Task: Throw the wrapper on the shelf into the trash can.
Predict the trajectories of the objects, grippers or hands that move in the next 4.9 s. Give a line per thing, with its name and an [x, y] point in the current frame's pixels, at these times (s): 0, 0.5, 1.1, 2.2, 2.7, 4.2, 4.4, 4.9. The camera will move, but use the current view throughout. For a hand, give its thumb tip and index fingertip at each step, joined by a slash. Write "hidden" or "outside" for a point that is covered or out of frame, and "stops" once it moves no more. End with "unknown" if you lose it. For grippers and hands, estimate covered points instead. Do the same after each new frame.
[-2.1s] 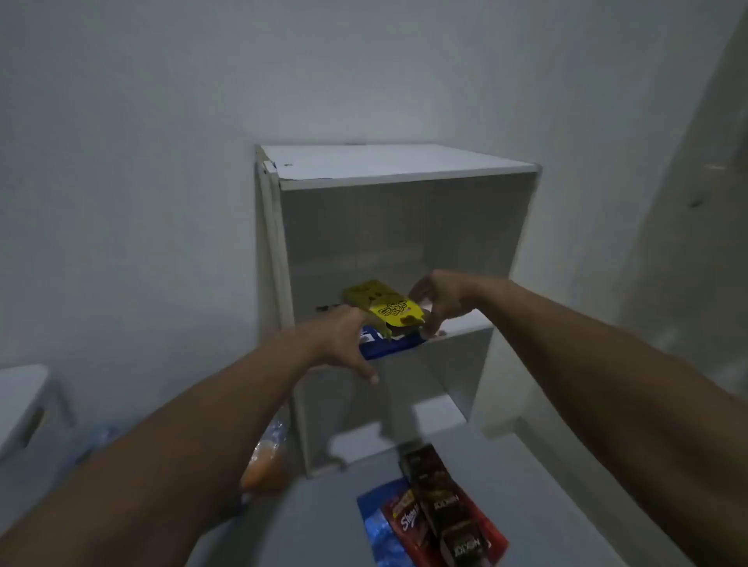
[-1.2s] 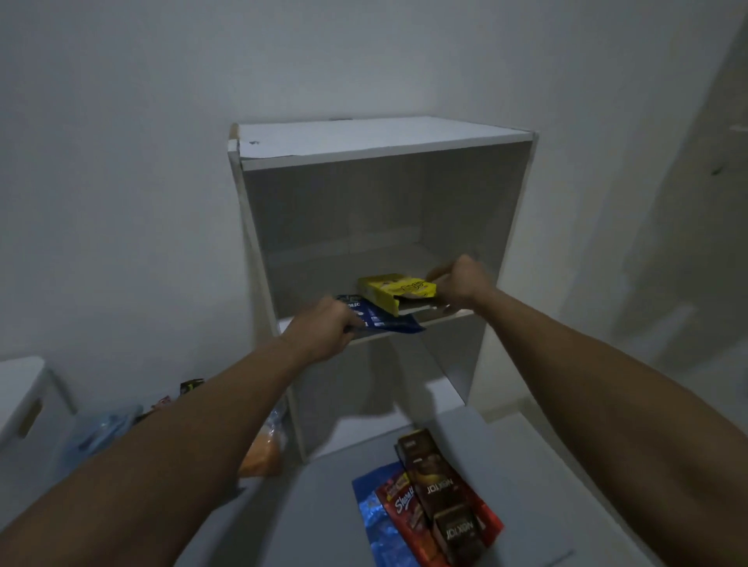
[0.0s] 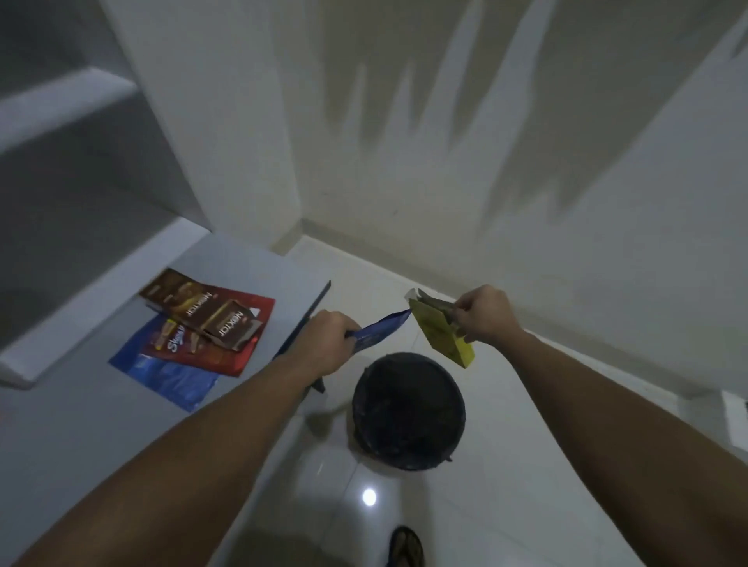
yellow snack box: [442, 331] [431, 392] [401, 418] [401, 418] [401, 418] hidden hidden hidden
dark blue wrapper: [379, 330] [401, 368] [393, 405] hidden hidden hidden hidden hidden
red and blue snack pouches: [187, 348] [187, 348] [187, 348] [208, 361] [218, 362] [392, 411] [393, 413] [383, 414]
brown Nextar snack box: [196, 306] [196, 306] [196, 306] [186, 301] [199, 305] [437, 384] [427, 400] [412, 422]
left hand: [345, 340]/[347, 349] [388, 383]/[393, 384] [390, 371]/[377, 357] [166, 349]/[130, 353] [167, 333]/[141, 323] [392, 382]/[392, 374] [399, 390]/[394, 377] [399, 348]/[386, 345]
right hand: [454, 313]/[452, 323] [445, 380]/[444, 394] [433, 368]/[436, 368] [177, 343]/[176, 292] [192, 340]/[186, 300] [435, 404]/[442, 379] [425, 404]/[440, 381] [436, 346]/[443, 331]

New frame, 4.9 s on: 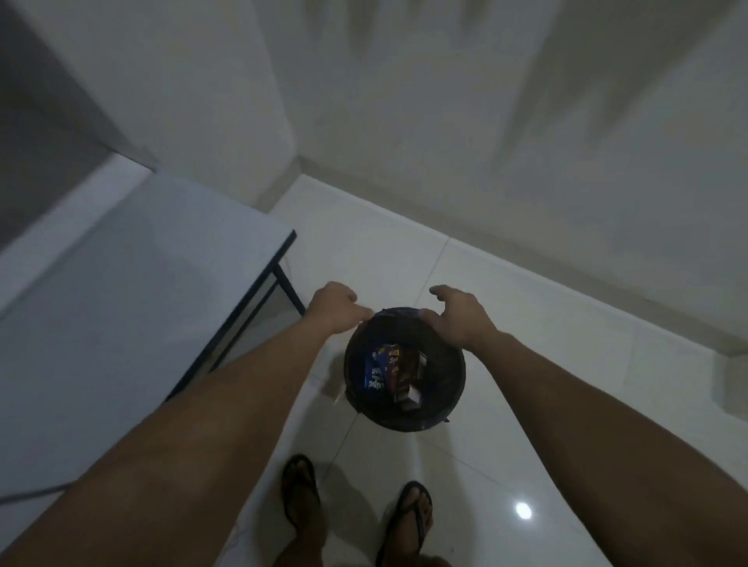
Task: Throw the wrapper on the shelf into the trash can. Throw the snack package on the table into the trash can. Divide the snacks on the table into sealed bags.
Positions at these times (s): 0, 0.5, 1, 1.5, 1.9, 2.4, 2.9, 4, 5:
left hand: [374, 312]/[360, 307] [155, 301]/[128, 263] outside outside outside outside outside unknown
right hand: [420, 309]/[433, 290] [196, 273]/[212, 216] outside outside outside outside outside outside unknown

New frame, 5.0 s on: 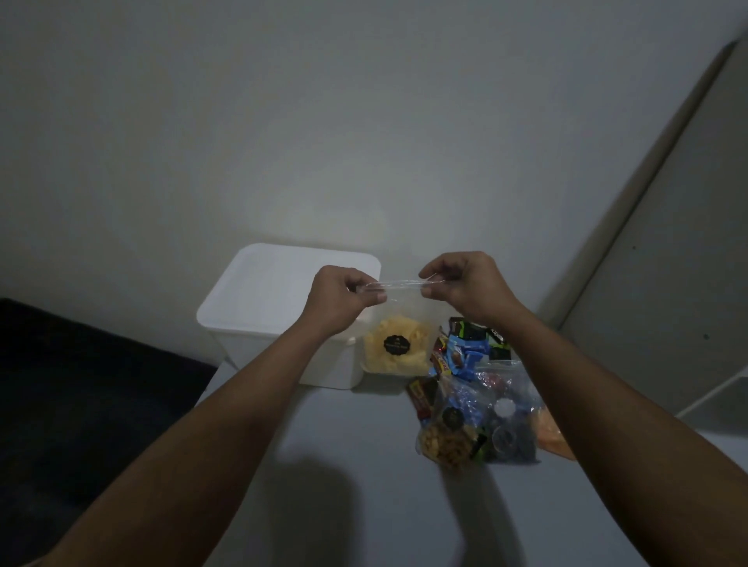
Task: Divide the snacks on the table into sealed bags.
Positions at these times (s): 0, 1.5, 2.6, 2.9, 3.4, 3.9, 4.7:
zip bag of yellow chips: [399, 334] [413, 331] [408, 325] [413, 320] [415, 328] [405, 322] [402, 321]
left hand: [385, 296]/[379, 289] [390, 295]/[382, 300] [399, 268]/[399, 268] [414, 271]/[410, 267] [418, 274]/[415, 272] [403, 270]/[398, 269] [382, 264]/[379, 269]
right hand: [423, 291]/[422, 277] [435, 284]/[429, 287] [431, 271]/[433, 273] [434, 268]/[434, 270] [431, 271]/[430, 273] [433, 273]/[433, 272] [443, 283]/[448, 275]

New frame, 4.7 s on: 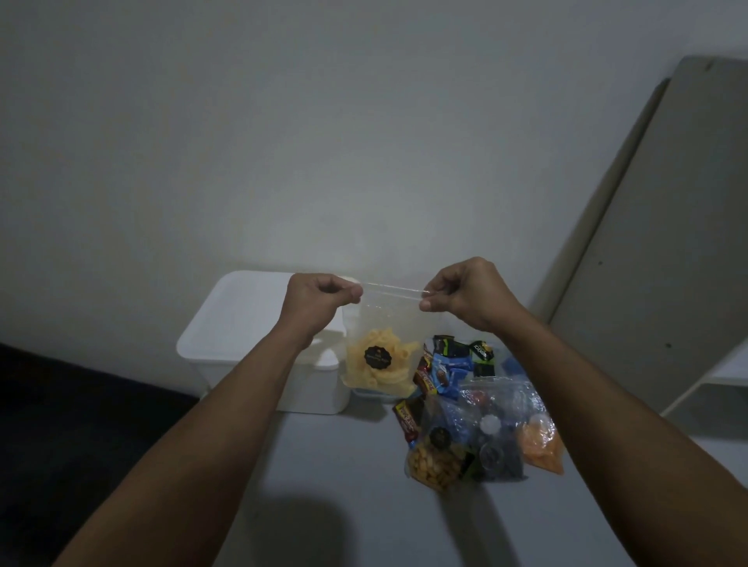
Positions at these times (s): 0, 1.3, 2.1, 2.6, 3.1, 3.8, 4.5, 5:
zip bag of yellow chips: [382, 345] [393, 341] [388, 364] [352, 435] [339, 423] [346, 424] stops
left hand: [361, 289]/[358, 294] [391, 302]/[394, 305] [363, 328]/[361, 323] [327, 406]/[322, 403] [303, 394]/[303, 393] [386, 403]/[378, 401] [440, 449]/[433, 444] [424, 413]/[423, 434]
right hand: [420, 306]/[425, 297] [414, 300]/[415, 308] [408, 314]/[412, 322] [386, 388]/[376, 384] [380, 369]/[367, 358] [450, 382]/[451, 382] [461, 420]/[465, 408] [456, 432]/[449, 431]

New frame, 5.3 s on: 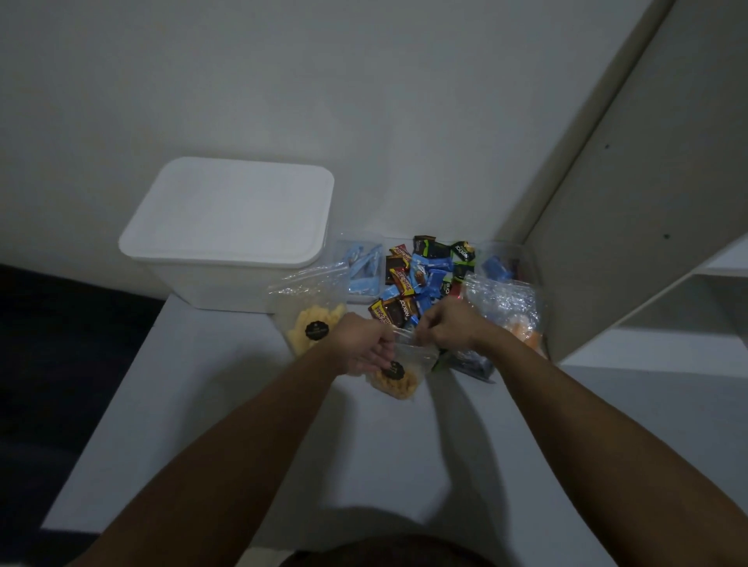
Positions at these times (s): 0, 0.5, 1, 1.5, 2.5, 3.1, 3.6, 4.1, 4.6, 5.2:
small zip bag of golden-brown snacks: [399, 369] [392, 302] [393, 283] [392, 279] [392, 267] [382, 264] [382, 264] [394, 263] [402, 263] [393, 257]
left hand: [394, 339]/[392, 351] [374, 302]/[375, 311] [372, 253]/[372, 244] [372, 239]/[373, 237] [395, 228]/[393, 228] [390, 224]/[390, 225] [393, 223]/[392, 219] [390, 226]/[381, 221] [402, 226]/[397, 222] [381, 217]/[378, 211]
right hand: [419, 336]/[416, 342] [412, 268]/[408, 273] [416, 241]/[415, 242] [411, 247]/[413, 243] [407, 229]/[409, 230] [414, 228]/[414, 226] [421, 227]/[422, 224] [421, 227]/[421, 223] [416, 224]/[417, 225] [431, 237]/[434, 224]

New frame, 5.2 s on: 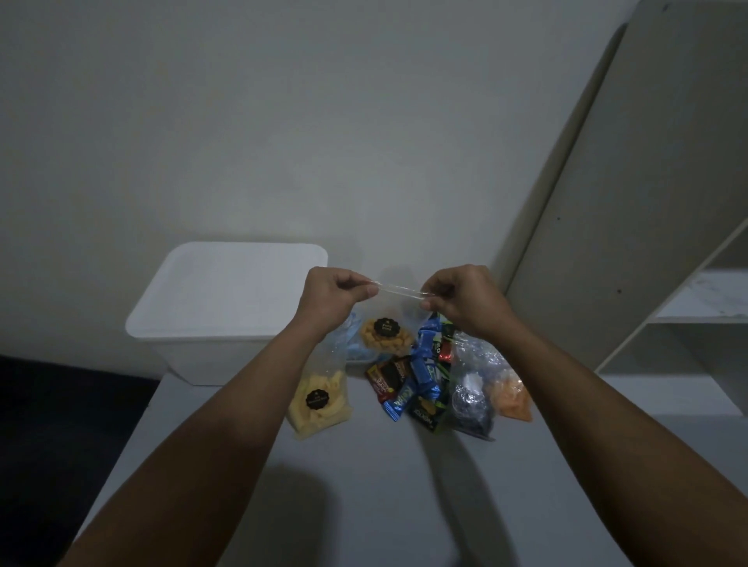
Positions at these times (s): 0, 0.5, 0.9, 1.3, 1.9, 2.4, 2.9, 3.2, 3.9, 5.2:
small zip bag of golden-brown snacks: [389, 324] [391, 323] [383, 323] [392, 316] [396, 362] [347, 419] [335, 416] stops
zip bag of dark cookies: [470, 394] [470, 394] [470, 394] [470, 394] [470, 394] [470, 394] [470, 394] [470, 394] [470, 394] [516, 406]
left hand: [376, 288]/[373, 283] [385, 282]/[382, 292] [387, 290]/[388, 292] [382, 293]/[389, 296] [375, 336]/[375, 331] [325, 407]/[323, 404] [322, 391]/[307, 383] [316, 385]/[313, 381] [449, 383]/[440, 385] [468, 373]/[473, 380]
right hand: [421, 304]/[422, 292] [411, 299]/[414, 292] [402, 299]/[408, 297] [414, 290]/[410, 304] [405, 314]/[416, 330] [369, 384]/[360, 385] [357, 370]/[353, 364] [365, 373]/[362, 368] [500, 355]/[497, 344] [496, 374]/[496, 376]

